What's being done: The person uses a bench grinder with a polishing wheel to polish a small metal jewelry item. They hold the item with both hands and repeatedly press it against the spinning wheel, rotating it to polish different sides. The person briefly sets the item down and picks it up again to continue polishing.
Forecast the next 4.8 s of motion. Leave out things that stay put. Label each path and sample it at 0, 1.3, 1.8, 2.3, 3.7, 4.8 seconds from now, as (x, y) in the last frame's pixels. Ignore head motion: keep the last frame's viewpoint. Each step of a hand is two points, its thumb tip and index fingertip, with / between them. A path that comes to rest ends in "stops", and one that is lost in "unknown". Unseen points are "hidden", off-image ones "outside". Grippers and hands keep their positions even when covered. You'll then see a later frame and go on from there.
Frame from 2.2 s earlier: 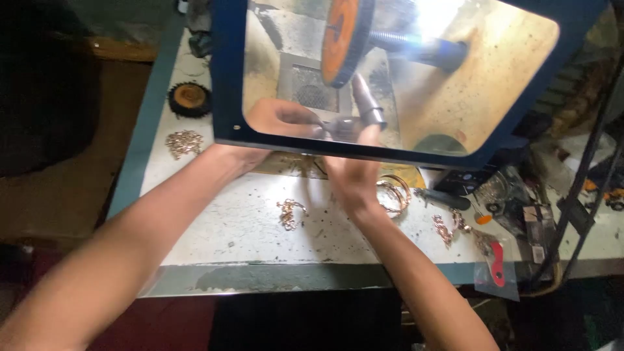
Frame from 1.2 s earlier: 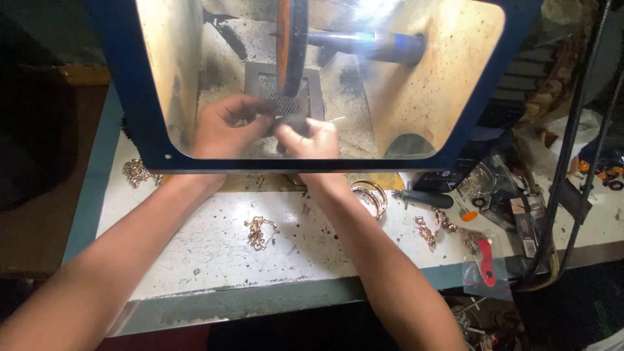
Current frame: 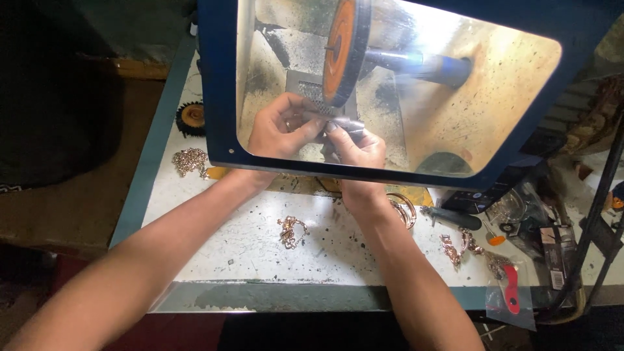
gold link chain: (325, 123) (328, 117) (326, 120) (324, 123) (331, 118) (332, 186)
left hand: (326, 121)/(320, 106) (324, 113)/(319, 103) (328, 113)/(323, 103) (326, 112)/(328, 109) (324, 110)/(324, 105) (288, 103)/(309, 116)
right hand: (326, 121)/(325, 126) (330, 110)/(330, 120) (325, 112)/(323, 122) (319, 115)/(318, 124) (328, 118)/(327, 116) (322, 192)/(322, 209)

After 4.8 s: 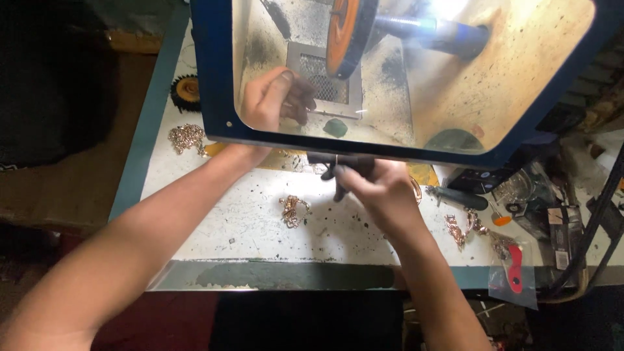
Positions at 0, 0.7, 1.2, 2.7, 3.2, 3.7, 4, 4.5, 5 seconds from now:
gold link chain: (336, 164) (346, 184) (354, 204) hidden hidden hidden hidden (356, 195) (356, 195)
gold link chain: (293, 211) (293, 211) (293, 211) (295, 220) (322, 191) (332, 188) (316, 177) (283, 167) (280, 172)
left hand: (289, 74)/(312, 89) (293, 78)/(312, 95) (293, 79)/(312, 97) (299, 82)/(317, 107) (323, 123)/(335, 139) (313, 143)/(341, 131) (311, 158)/(336, 131) (310, 163)/(327, 151) (307, 169)/(321, 161)
right hand: (325, 170)/(326, 187) (339, 212)/(331, 193) (376, 208)/(392, 207) (306, 212)/(306, 165) (335, 179)/(338, 162) (339, 149)/(348, 143) (329, 160)/(340, 153) (342, 121)/(358, 110) (338, 100)/(334, 67)

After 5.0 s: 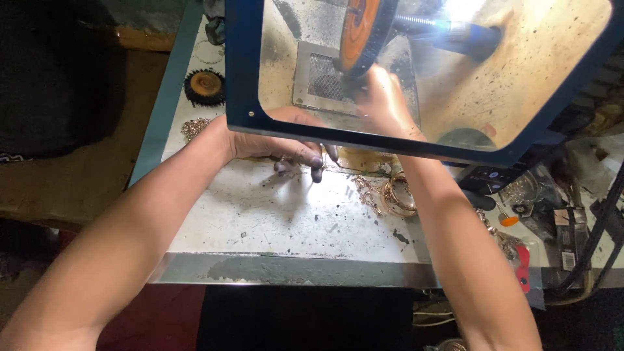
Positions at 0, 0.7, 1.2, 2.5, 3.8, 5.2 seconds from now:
gold link chain: (295, 166) (295, 172) (290, 173) (315, 161) (328, 159) (339, 112)
green polishing compound lump: hidden hidden (340, 102) (345, 114) hidden hidden
left hand: (323, 163)/(335, 156) (315, 172)/(334, 163) (316, 178)/(336, 169) (338, 155)/(339, 152) (340, 120)/(351, 121) (342, 104)/(344, 94)
right hand: (349, 98)/(346, 65) (346, 123)/(335, 80) (329, 109)/(352, 72) (330, 111)/(360, 80) (345, 153)/(341, 95) (337, 109)/(338, 92)

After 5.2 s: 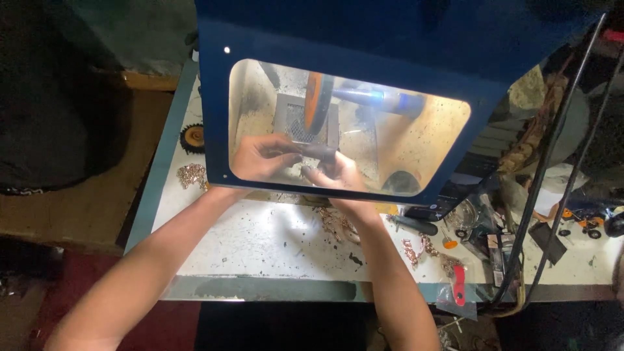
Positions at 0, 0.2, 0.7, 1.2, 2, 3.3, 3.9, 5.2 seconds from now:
gold link chain: (300, 162) (303, 158) (304, 153) (311, 142) (308, 139) (308, 144) (307, 150) (301, 145)
left hand: (302, 156)/(304, 148) (299, 152)/(302, 143) (301, 150)/(303, 144) (301, 148)/(302, 131) (303, 142)/(299, 126) (302, 141)/(298, 128) (302, 145)/(298, 131) (299, 143)/(301, 136)
right hand: (297, 162)/(299, 147) (296, 159)/(302, 151) (301, 158)/(301, 159) (311, 145)/(310, 149) (310, 133)/(314, 144) (309, 140)/(316, 151) (311, 140)/(319, 155) (308, 130)/(307, 148)

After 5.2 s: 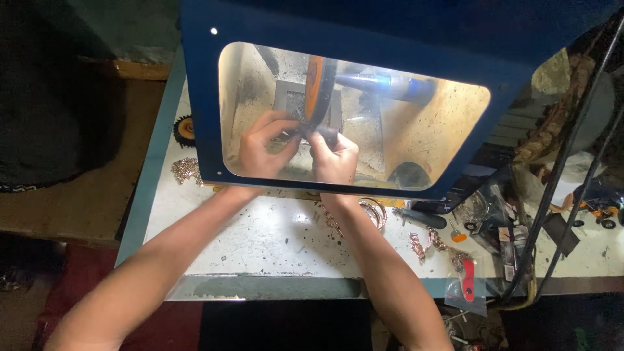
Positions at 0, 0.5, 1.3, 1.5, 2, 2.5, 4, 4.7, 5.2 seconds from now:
gold link chain: (301, 136) (302, 137) (309, 148) (308, 148) (303, 141) (306, 134) (304, 147) (302, 141) (302, 136)
left hand: (299, 133)/(301, 126) (300, 133)/(297, 129) (308, 138)/(304, 129) (302, 138)/(300, 127) (298, 134)/(299, 122) (303, 132)/(300, 114) (303, 134)/(297, 114) (302, 130)/(295, 112) (299, 136)/(290, 113)
right hand: (308, 120)/(308, 139) (299, 130)/(298, 150) (302, 144)/(311, 159) (301, 146)/(311, 158) (293, 142)/(303, 149) (306, 128)/(303, 133) (303, 124)/(304, 135) stops

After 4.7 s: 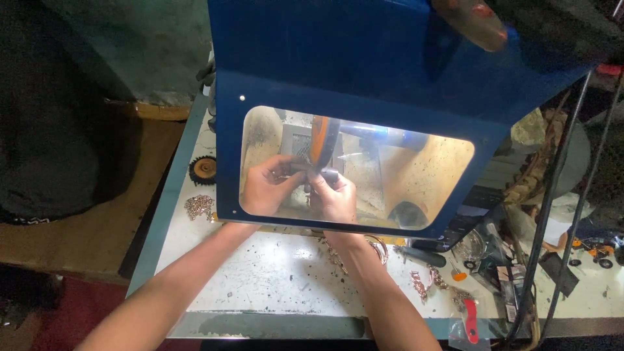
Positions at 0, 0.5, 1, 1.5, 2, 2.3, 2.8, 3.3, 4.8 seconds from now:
left hand: (308, 173)/(302, 157) (305, 178)/(297, 157) (310, 200)/(309, 169) (302, 190)/(306, 158) (307, 191)/(304, 162) (302, 183)/(299, 159) (304, 183)/(302, 163) (299, 171)/(302, 166) (297, 171)/(299, 163)
right hand: (309, 167)/(308, 174) (308, 168)/(308, 175) (303, 174)/(308, 176) (304, 185)/(316, 171) (312, 181)/(327, 160) (317, 181)/(330, 162) (323, 182)/(327, 164) (302, 190)/(306, 188) (315, 173)/(315, 175)

